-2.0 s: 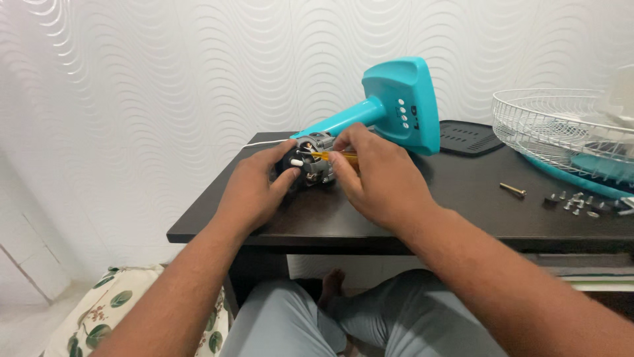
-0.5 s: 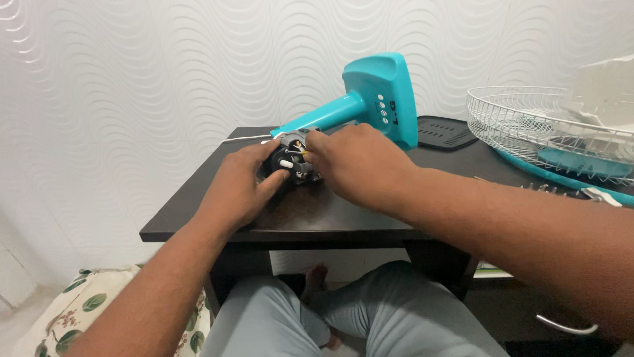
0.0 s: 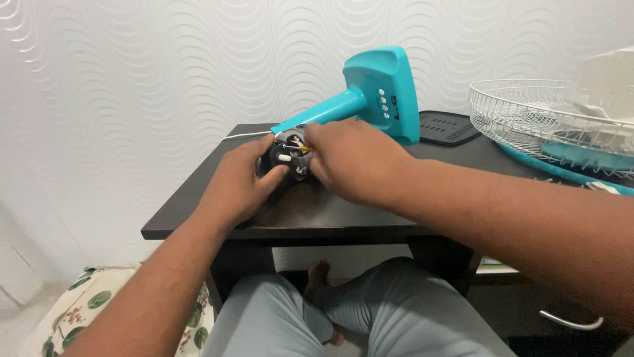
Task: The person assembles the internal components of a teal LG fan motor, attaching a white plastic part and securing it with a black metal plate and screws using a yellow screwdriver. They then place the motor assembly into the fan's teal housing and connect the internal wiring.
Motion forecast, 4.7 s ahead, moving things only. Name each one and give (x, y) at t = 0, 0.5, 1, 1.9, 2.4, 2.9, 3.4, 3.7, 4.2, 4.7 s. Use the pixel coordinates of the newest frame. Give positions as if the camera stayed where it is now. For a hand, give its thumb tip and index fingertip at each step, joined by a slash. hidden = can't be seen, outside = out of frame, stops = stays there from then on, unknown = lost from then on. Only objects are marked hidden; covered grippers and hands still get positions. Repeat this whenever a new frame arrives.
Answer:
right hand: (314, 156)/(316, 146) (310, 159)/(317, 162) (309, 149)/(316, 147) (315, 153)/(321, 152) (313, 157)/(319, 150) (311, 148)/(318, 147) (309, 152)/(315, 162) (307, 155)/(315, 158) (307, 168)/(320, 164) (303, 159)/(314, 171)

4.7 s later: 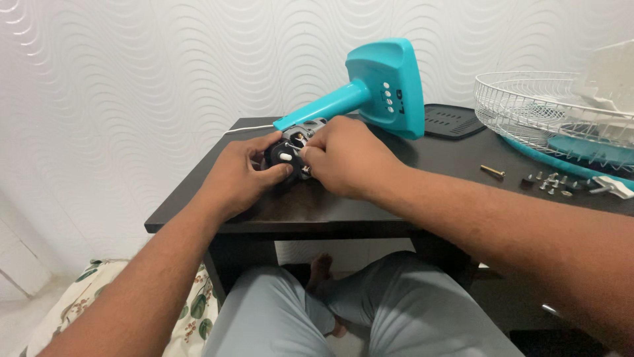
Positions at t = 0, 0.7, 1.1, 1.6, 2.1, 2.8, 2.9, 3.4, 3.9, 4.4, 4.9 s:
yellow screwdriver: (299, 150) (318, 152) (303, 149) (356, 147) (421, 161) (429, 172) stops
grey fan motor with black gearbox: (296, 150) (299, 151) (298, 152) (311, 151) (314, 152) (315, 150) (316, 151) (316, 152) (310, 152) (309, 147) (317, 147)
small silver screw: hidden hidden hidden hidden hidden (551, 185) (549, 187) (544, 184) (466, 182) (382, 180) (291, 178)
left hand: (288, 171)/(277, 130) (290, 171)/(283, 131) (289, 171)/(280, 131) (294, 170)/(286, 130) (293, 171)/(280, 149) stops
right hand: (307, 156)/(318, 168) (314, 151)/(321, 157) (312, 144)/(315, 158) (371, 132)/(364, 161) (428, 164)/(438, 154) (559, 196)/(570, 191) (555, 197)/(570, 190) (549, 193)/(559, 192) (400, 163)/(405, 152) (299, 180)/(301, 175) (297, 182)/(298, 179)

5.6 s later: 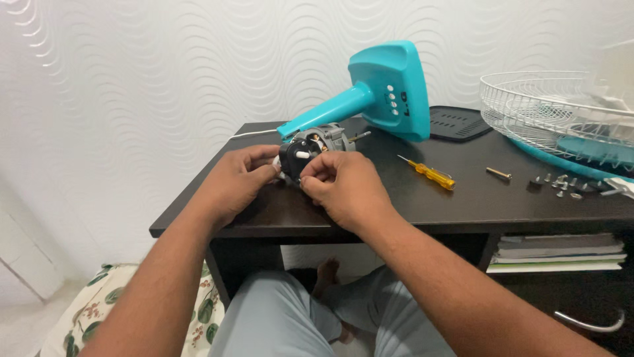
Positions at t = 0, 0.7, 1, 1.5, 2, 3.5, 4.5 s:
yellow screwdriver: (429, 173) (429, 173) (429, 173) (429, 173) (429, 173) (429, 173) (363, 161)
right hand: (306, 182)/(309, 183) (302, 177)/(308, 176) (303, 176)/(311, 176) (300, 178)/(308, 177) (301, 178)/(309, 178) (307, 170)/(313, 172) (394, 152)/(372, 159)

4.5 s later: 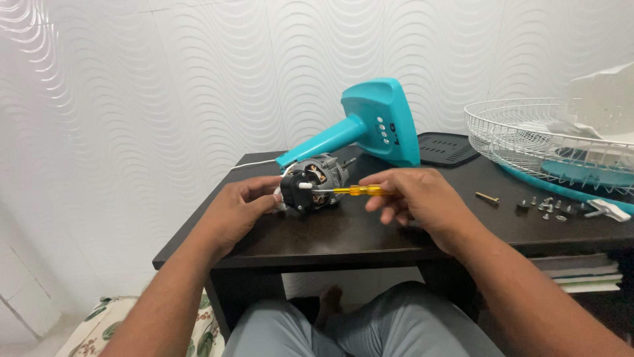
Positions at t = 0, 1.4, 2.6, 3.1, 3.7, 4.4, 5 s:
yellow screwdriver: (357, 190) (351, 200) (346, 202) (341, 204) (344, 207) (344, 211) (342, 213)
left hand: (279, 199)/(285, 181) (293, 211)/(291, 184) stops
right hand: (385, 181)/(365, 188) (352, 209)/(339, 201) (343, 207)/(352, 192) (351, 181)/(365, 197) (348, 216)/(353, 203) (339, 220)/(339, 205) (333, 222)/(344, 209)

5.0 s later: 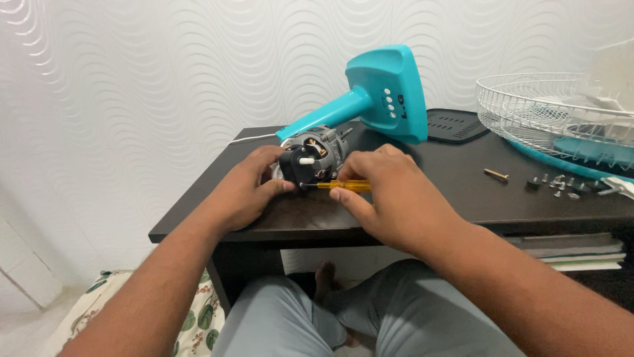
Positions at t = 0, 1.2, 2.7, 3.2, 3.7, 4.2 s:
yellow screwdriver: (343, 185) (318, 188) (430, 119) (409, 124) (397, 134) (378, 159)
grey fan motor with black gearbox: (313, 157) (308, 156) (296, 166) (283, 162) (276, 158) (270, 147)
left hand: (291, 187)/(288, 152) (292, 190)/(285, 152) (271, 179)/(269, 158) (249, 173)/(246, 151) (240, 150)/(209, 147) (291, 143)/(238, 130)
right hand: (333, 195)/(345, 182) (339, 205)/(341, 198) (413, 122)/(430, 127) (397, 130)/(417, 124) (374, 144)/(394, 138) (362, 165)/(384, 155)

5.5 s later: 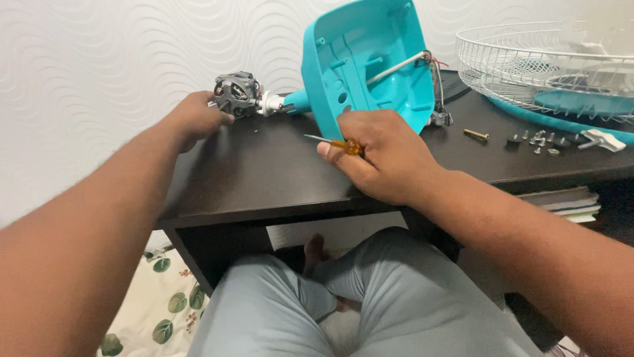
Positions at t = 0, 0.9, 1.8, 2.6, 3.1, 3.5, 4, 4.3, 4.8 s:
yellow screwdriver: (345, 146) (382, 122) hidden (395, 20) (366, 76) (375, 44) (348, 40) (376, 59) (352, 100)
grey fan motor with black gearbox: (237, 95) hidden hidden (207, 94) (208, 94) (208, 94) stops
teal fan base housing: (367, 77) (328, 89) (303, 92) (297, 91) (298, 93) (296, 96) (301, 91) (299, 89) (305, 92)
black push-button switch block: (441, 118) hidden (413, 48) (331, 66) (295, 110) (300, 114) (298, 112) (308, 111) (321, 113)
white cylindrical capacitor: hidden hidden hidden (343, 9) (333, 71) (340, 39) (323, 45) (338, 68) (342, 70)
left hand: (233, 116)/(229, 107) (254, 19)/(273, 62) (187, 92)/(235, 112) (194, 110)/(240, 108) (254, 92)/(213, 51) (245, 105)/(244, 85) (256, 120)/(259, 94) (261, 116)/(263, 99) (253, 110)/(265, 99)
right hand: (323, 150)/(360, 151) (341, 100)/(355, 117) outside/(387, 27) outside/(357, 18) (334, 66)/(334, 73) (334, 49)/(346, 32) (327, 66)/(332, 27) (335, 86)/(351, 68) (324, 134)/(328, 96)

